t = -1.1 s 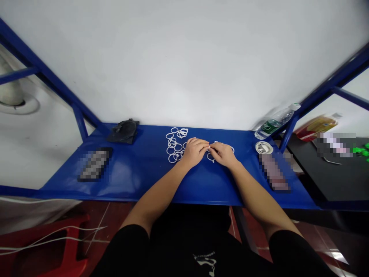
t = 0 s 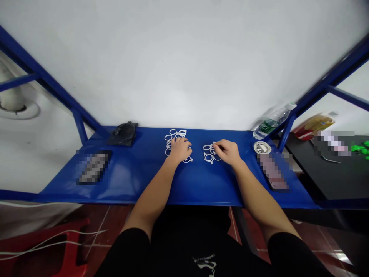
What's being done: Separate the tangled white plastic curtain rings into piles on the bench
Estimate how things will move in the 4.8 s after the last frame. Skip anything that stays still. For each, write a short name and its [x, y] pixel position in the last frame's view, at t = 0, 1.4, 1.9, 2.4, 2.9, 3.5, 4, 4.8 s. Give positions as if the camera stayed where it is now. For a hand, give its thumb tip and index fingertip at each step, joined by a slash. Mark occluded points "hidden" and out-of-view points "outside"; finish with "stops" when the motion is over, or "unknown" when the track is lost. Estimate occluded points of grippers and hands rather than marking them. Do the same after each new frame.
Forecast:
white plastic curtain ring: [187, 159] [187, 159] [189, 157] [204, 146] [205, 148] [206, 147] [213, 147] hidden
left hand: [189, 148]/[192, 147] [198, 143]/[199, 141] [190, 160]/[192, 157] [204, 148]/[206, 148] [206, 148]/[206, 149] [205, 148]/[206, 149] [196, 142]/[196, 140] [197, 145]/[198, 146]
right hand: [214, 145]/[214, 147] [210, 147]/[211, 149] [212, 145]/[216, 149] [205, 151]/[203, 149] [208, 149]/[205, 148] [207, 149]/[206, 149] [215, 143]/[216, 144] [209, 148]/[207, 146]

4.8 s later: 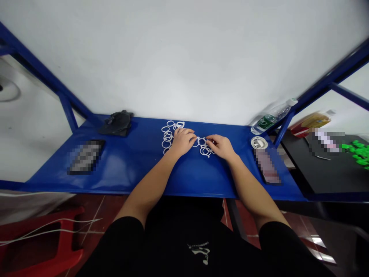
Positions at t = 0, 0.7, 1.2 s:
white plastic curtain ring: [195, 142] [203, 141] [204, 141]
left hand: [195, 138]/[196, 139] [203, 142]/[203, 143] [205, 143]/[205, 145]

